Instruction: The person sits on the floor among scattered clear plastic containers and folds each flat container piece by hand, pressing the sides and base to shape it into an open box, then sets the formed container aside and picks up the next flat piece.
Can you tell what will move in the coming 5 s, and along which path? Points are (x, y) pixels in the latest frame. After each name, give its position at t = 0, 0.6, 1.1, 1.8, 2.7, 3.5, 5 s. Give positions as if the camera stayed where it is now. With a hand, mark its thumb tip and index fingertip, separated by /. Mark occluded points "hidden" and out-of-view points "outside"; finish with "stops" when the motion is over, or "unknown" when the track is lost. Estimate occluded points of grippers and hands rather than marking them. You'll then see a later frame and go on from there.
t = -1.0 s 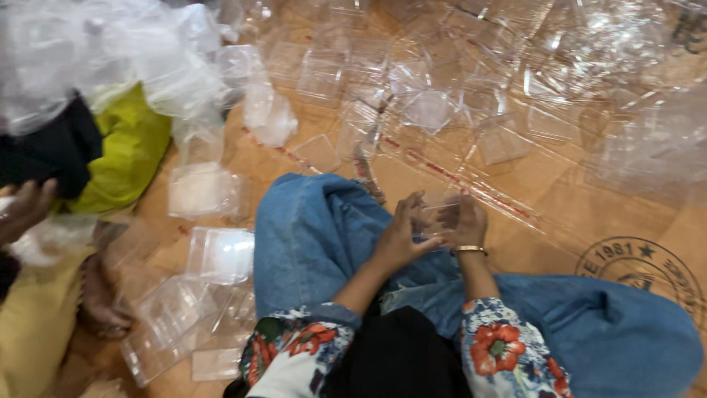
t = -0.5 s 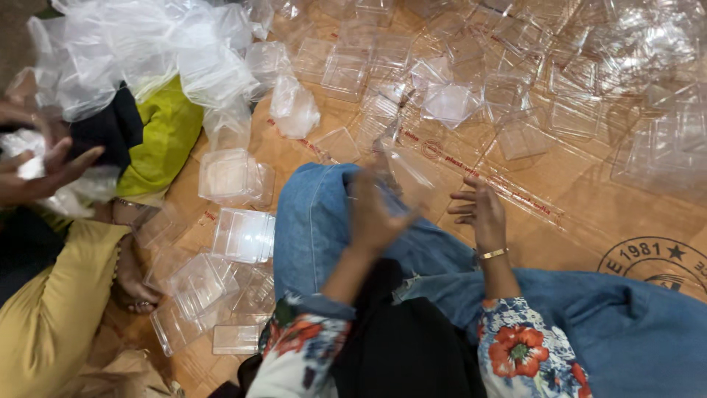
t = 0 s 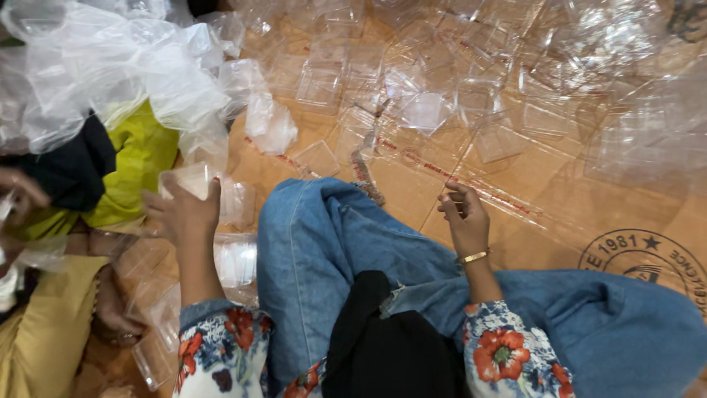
clear plastic container piece: (497, 140) (497, 140) (494, 138) (362, 172) (389, 179) (423, 225) (413, 225)
flat clear plastic square: (317, 161) (317, 161) (317, 161) (317, 161) (437, 180) (440, 213) (415, 215)
left hand: (223, 181)/(161, 167) (411, 221)/(404, 189) (419, 210)/(409, 188) (396, 184)/(338, 164) (387, 180)/(371, 156) (416, 213)/(403, 185) (405, 207)/(409, 192)
right hand: (446, 196)/(450, 184) (538, 194)/(547, 179) (482, 177)/(504, 144) (381, 154)/(379, 147) (431, 189)/(440, 146) (441, 212)/(435, 198) (420, 218)/(428, 199)

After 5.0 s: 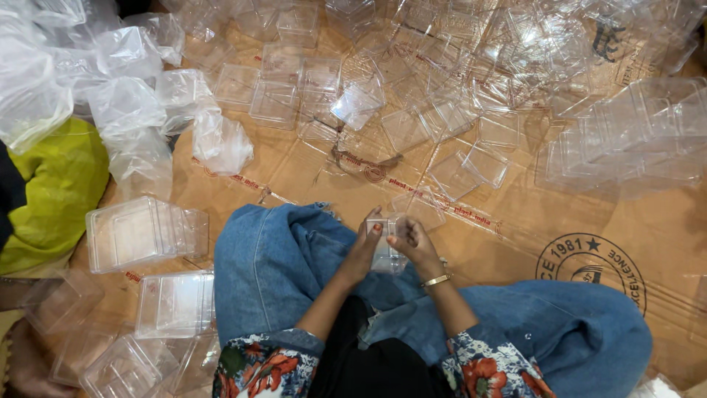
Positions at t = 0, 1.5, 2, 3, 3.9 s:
flat clear plastic square: (386, 232) (401, 217) (386, 233) (393, 226) (408, 214)
left hand: (376, 227)/(378, 210) (373, 221)/(374, 203) (364, 220)/(372, 207) (375, 227)/(377, 205) (361, 213)/(367, 199)
right hand: (391, 237)/(397, 215) (391, 231)/(406, 206) (379, 248)/(391, 218) (391, 251)/(389, 219) (426, 210)/(408, 197)

